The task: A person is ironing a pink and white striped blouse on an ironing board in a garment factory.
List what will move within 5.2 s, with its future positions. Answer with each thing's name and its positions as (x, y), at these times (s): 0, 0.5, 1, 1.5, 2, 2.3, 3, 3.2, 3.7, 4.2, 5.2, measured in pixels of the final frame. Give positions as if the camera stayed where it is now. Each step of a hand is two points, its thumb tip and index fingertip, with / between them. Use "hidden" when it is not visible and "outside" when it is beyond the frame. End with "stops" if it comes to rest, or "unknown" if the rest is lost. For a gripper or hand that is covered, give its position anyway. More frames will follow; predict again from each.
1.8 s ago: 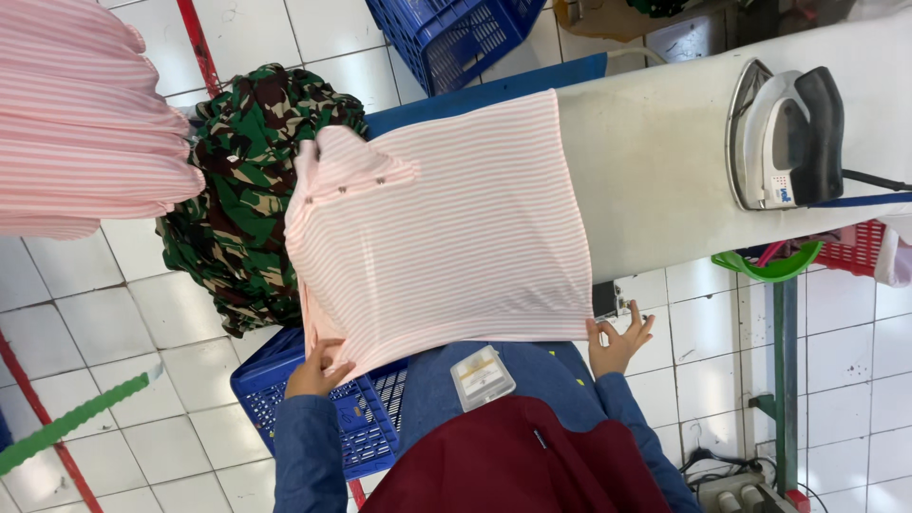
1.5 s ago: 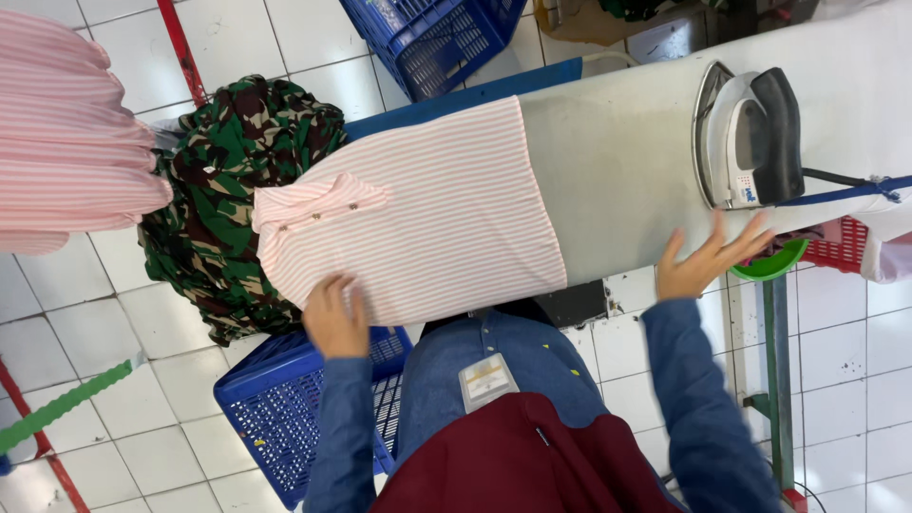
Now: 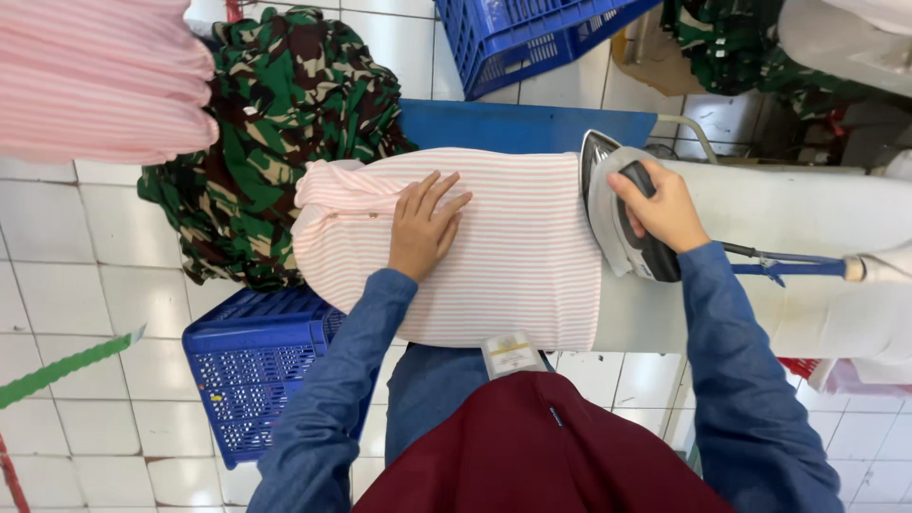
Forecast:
pink and white striped blouse: (456, 254) (456, 254) (456, 254) (456, 254) (456, 254) (460, 256) (478, 248) (495, 251) (498, 263) (460, 271) (419, 247)
steam iron with black handle: (627, 207) (519, 226) (552, 250) (503, 295) (758, 244) (781, 252) (781, 252) (781, 252) (766, 251) (643, 275) (468, 273)
left hand: (463, 218)/(474, 196) (431, 176)/(453, 164) (397, 275)/(390, 243) (294, 317)/(282, 289) (299, 376)/(287, 361) (276, 311)/(267, 300) (289, 198)/(299, 200) (313, 170)/(314, 164) (346, 222)/(334, 202) (338, 206)/(330, 173) (332, 250)/(345, 246)
right hand: (610, 186)/(625, 204) (472, 244)/(491, 236) (508, 307)/(518, 287) (455, 340)/(471, 317) (755, 220)/(776, 207) (602, 224)/(604, 219) (689, 310)/(698, 309) (719, 325)/(728, 338) (821, 266)/(828, 249) (640, 260)/(654, 286) (427, 268)/(448, 278)

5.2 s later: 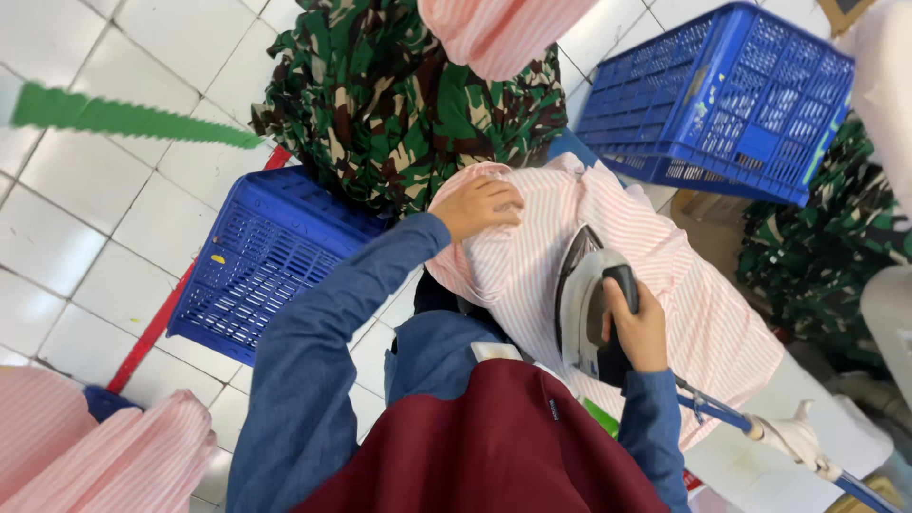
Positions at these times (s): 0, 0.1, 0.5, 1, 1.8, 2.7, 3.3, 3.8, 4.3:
pink and white striped blouse: (620, 271) (618, 282) (630, 304) (637, 308) (622, 281) (596, 311) (594, 316) (595, 314) (607, 313)
steam iron with black handle: (594, 306) (597, 344) (588, 411) (591, 400) (557, 264) (571, 262) (578, 251) (561, 259) (556, 263)
left hand: (517, 218)/(528, 222) (527, 216)/(531, 217) (485, 240)/(515, 254) (498, 272)/(515, 289) (495, 215)/(511, 187) (474, 268)/(451, 257) (488, 258)/(485, 228) (459, 266)/(448, 242) (473, 280)/(467, 274)
right hand: (606, 289)/(607, 305) (609, 330)/(612, 349) (607, 410)/(610, 433) (603, 412)/(605, 431) (538, 276)/(562, 266) (548, 303)/(560, 275) (564, 283)/(577, 260) (544, 301)/(552, 277) (534, 313)/(542, 283)

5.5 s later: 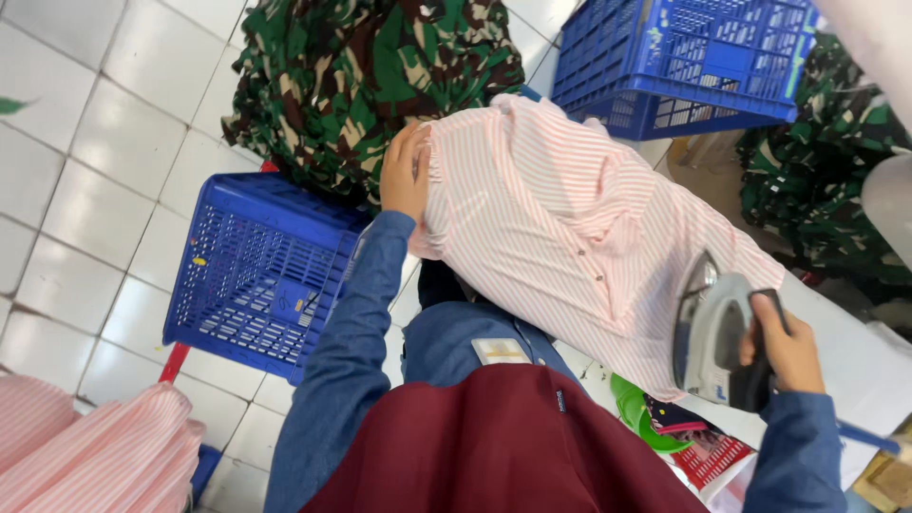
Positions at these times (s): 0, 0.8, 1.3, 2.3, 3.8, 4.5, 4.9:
pink and white striped blouse: (584, 235) (605, 242) (595, 240) (613, 244) (575, 190) (579, 200) (598, 241)
steam iron with black handle: (720, 335) (806, 395) (806, 395) (806, 395) (506, 214) (566, 251) (780, 385)
left hand: (428, 156)/(433, 137) (443, 119)/(440, 117) (464, 162)/(450, 132) (455, 204)/(463, 162) (436, 200)/(405, 160) (417, 194)/(416, 177) (415, 164)/(410, 177)
right hand: (752, 305)/(750, 353) (677, 360)/(697, 386) (714, 265)/(747, 249) (497, 293)/(492, 265) (488, 216)/(519, 205) (576, 225)/(586, 257) (822, 347)/(800, 386)

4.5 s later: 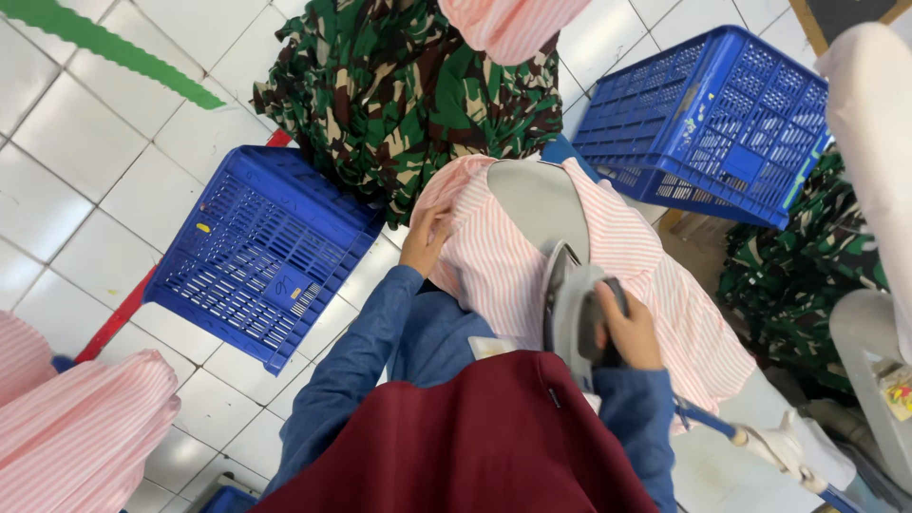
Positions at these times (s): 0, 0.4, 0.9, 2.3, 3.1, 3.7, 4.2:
pink and white striped blouse: (606, 271) (615, 313) (581, 298) (605, 289) (628, 307) (607, 298) (609, 270)
steam iron with black handle: (581, 313) (734, 468) (754, 468) (754, 468) (758, 468) (710, 425) (563, 289)
left hand: (453, 226)/(454, 208) (459, 198)/(449, 206) (431, 182)/(432, 177) (501, 216)/(505, 188) (515, 206)/(519, 199) (518, 217)/(517, 206) (507, 195)/(528, 185)
right hand: (600, 295)/(602, 325) (779, 444)/(753, 474) (662, 423)/(683, 455) (596, 167)/(607, 176) (799, 465)/(808, 470) (753, 409)/(730, 439) (547, 291)/(571, 301)

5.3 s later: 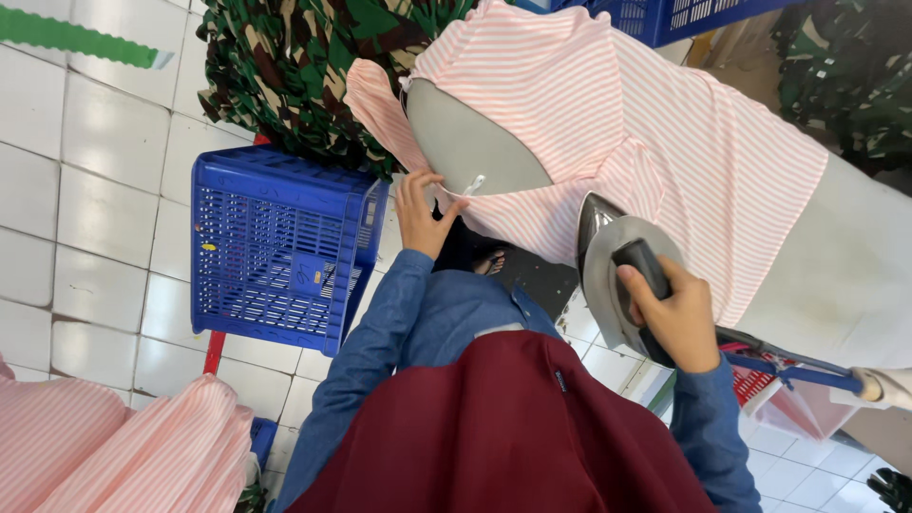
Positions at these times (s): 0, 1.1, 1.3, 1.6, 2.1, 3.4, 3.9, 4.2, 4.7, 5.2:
pink and white striped blouse: (606, 157) (620, 163) (619, 159) (585, 139) (368, 201) hidden hidden hidden outside outside
steam iron with black handle: (627, 278) (851, 323) (895, 281) hidden hidden hidden hidden hidden hidden hidden
left hand: (470, 209)/(442, 190) (418, 143)/(420, 128) (411, 138)/(410, 114) (401, 159)/(398, 123) (185, 213)/(186, 194) unknown
right hand: (618, 273)/(637, 306) (889, 275)/(853, 328) outside (600, 17)/outside (271, 11)/(286, 17) unknown

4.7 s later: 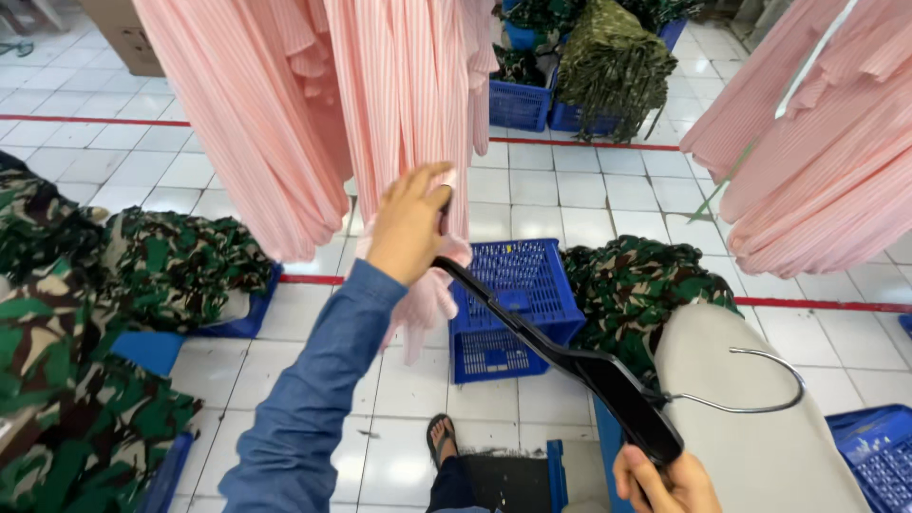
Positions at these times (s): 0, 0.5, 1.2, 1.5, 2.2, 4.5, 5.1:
pink and white striped blouse: (420, 292) (513, 485) outside (742, 401) outside (687, 308) (563, 456)
black plastic hanger: (613, 392) outside (823, 509) outside outside hidden hidden
left hand: (433, 231)/(451, 190) (439, 339)/(505, 296) outside/(813, 455) (909, 275)/outside outside (485, 468)/(464, 444) outside
right hand: (629, 445)/(626, 495) outside outside outside outside outside outside

